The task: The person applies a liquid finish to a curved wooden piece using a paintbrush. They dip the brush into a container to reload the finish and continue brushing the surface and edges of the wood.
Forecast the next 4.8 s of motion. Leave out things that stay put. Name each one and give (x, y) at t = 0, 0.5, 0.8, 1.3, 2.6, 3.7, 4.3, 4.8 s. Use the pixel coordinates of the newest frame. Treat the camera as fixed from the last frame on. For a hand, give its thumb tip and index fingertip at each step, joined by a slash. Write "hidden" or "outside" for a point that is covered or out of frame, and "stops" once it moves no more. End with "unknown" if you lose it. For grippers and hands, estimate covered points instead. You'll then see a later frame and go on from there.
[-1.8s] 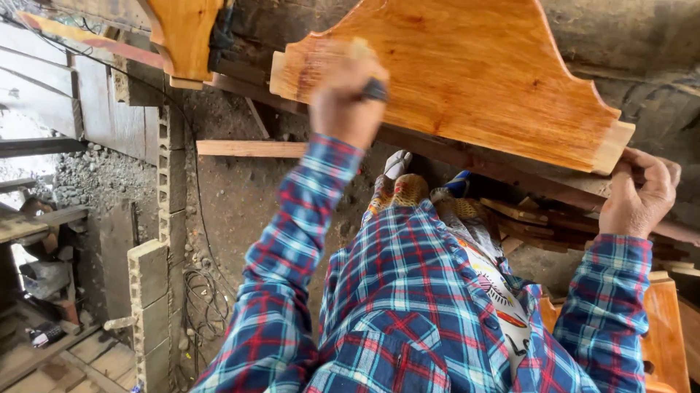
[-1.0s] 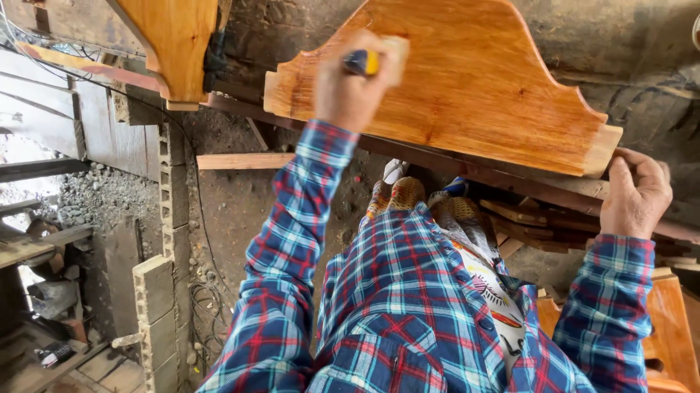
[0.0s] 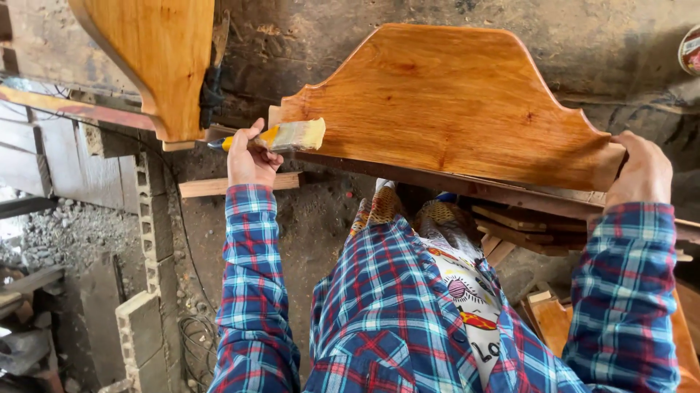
curved varnished wooden panel: (446, 111) (445, 108) (447, 107) (454, 96) (464, 105) (466, 147) (479, 128) (479, 118)
yellow-handled paintbrush: (269, 138) (279, 126) (283, 131) (282, 121) (289, 122) (298, 140) (209, 145) (269, 135)
left hand: (255, 131)/(263, 120) (262, 125)/(259, 134) (265, 126)/(261, 135) (268, 112)/(264, 118) (274, 103)/(270, 106) (279, 119)/(292, 93) (197, 133)/(214, 131) (272, 110)/(267, 141)
right hand: (613, 161)/(617, 135) (638, 140)/(648, 151) (633, 146)/(652, 158) (647, 148)/(664, 156) (665, 143)/(652, 150) (681, 173)/(682, 178) (661, 155)/(668, 168) (656, 158)/(676, 155)

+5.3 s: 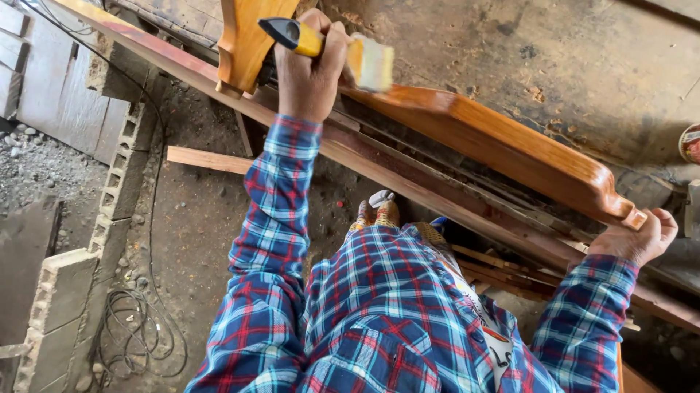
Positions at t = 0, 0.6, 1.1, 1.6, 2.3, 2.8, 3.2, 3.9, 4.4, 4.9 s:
curved varnished wooden panel: (501, 148) (502, 150) (505, 150) (503, 152) (486, 150) (466, 133) (475, 144) (475, 141) (489, 149) (509, 159)
yellow-handled paintbrush: (334, 50) (343, 55) (308, 40) (351, 65) (445, 81) (685, 231) (511, 140) outside outside outside
left hand: (340, 32)/(341, 53) (350, 31)/(350, 53) (313, 25)/(323, 39) (358, 35)/(351, 59) (477, 52)/(450, 88) outside/(686, 227) (528, 113)/(509, 136) outside outside outside
right hand: (643, 219)/(658, 217) (644, 220)/(661, 216) (650, 217)/(661, 214) (645, 219)/(661, 216) (634, 215)/(650, 215) (622, 211)/(638, 210) (613, 206)/(631, 202) (617, 205)/(630, 205) (626, 207)/(634, 207) (628, 205)/(635, 207)

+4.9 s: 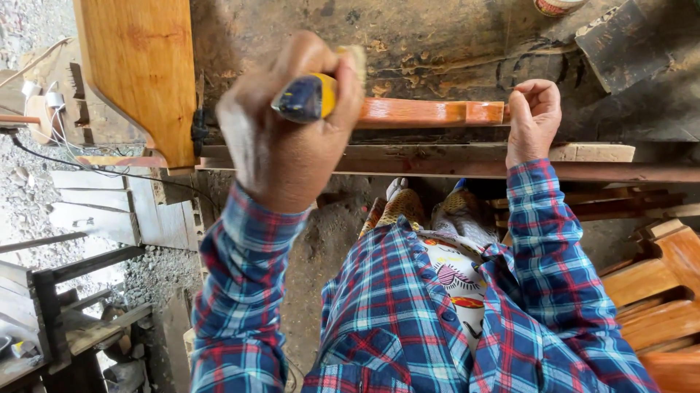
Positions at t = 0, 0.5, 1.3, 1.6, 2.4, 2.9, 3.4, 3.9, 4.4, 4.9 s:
curved varnished wooden panel: (377, 114) (346, 114) (344, 114) (360, 115) (368, 120) (393, 115) (414, 114) (396, 108) (377, 106) (394, 101)
yellow-handled paintbrush: (322, 92) (204, 109) (440, 110) (515, 108) (449, 69) (386, 83) (335, 110) (207, 109) (152, 135) (190, 133)
left hand: (345, 52)/(331, 82) (209, 79)/(211, 102) (452, 95)/(425, 102) (516, 111)/(492, 100) (474, 56)/(450, 81) (403, 70)/(392, 90) (350, 90)/(331, 111) (202, 85)/(209, 107) (136, 116)/(149, 131) (172, 119)/(180, 132)
right hand: (518, 93)/(522, 92) (518, 93)/(523, 91) (524, 93)/(530, 91) (517, 99)/(526, 93) (511, 97)/(515, 96) (514, 96)/(517, 95) (523, 94)/(529, 92) (532, 96)/(538, 94) (538, 93)/(546, 93) (541, 96)/(549, 93)

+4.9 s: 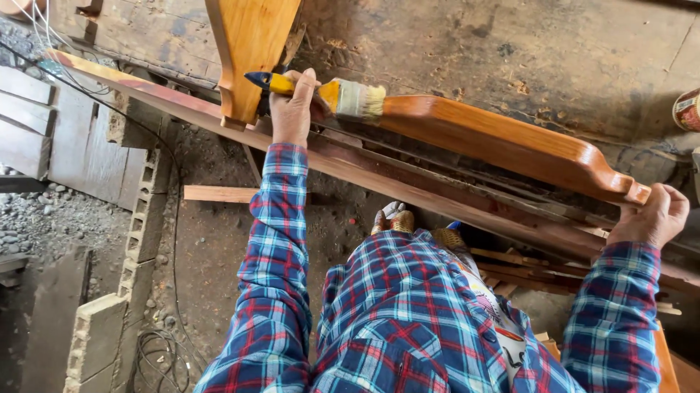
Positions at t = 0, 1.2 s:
yellow-handled paintbrush: (319, 94) (311, 125)
left hand: (308, 70)/(309, 88) (312, 90)/(310, 115)
right hand: (655, 189)/(664, 190) (650, 193)/(646, 220)

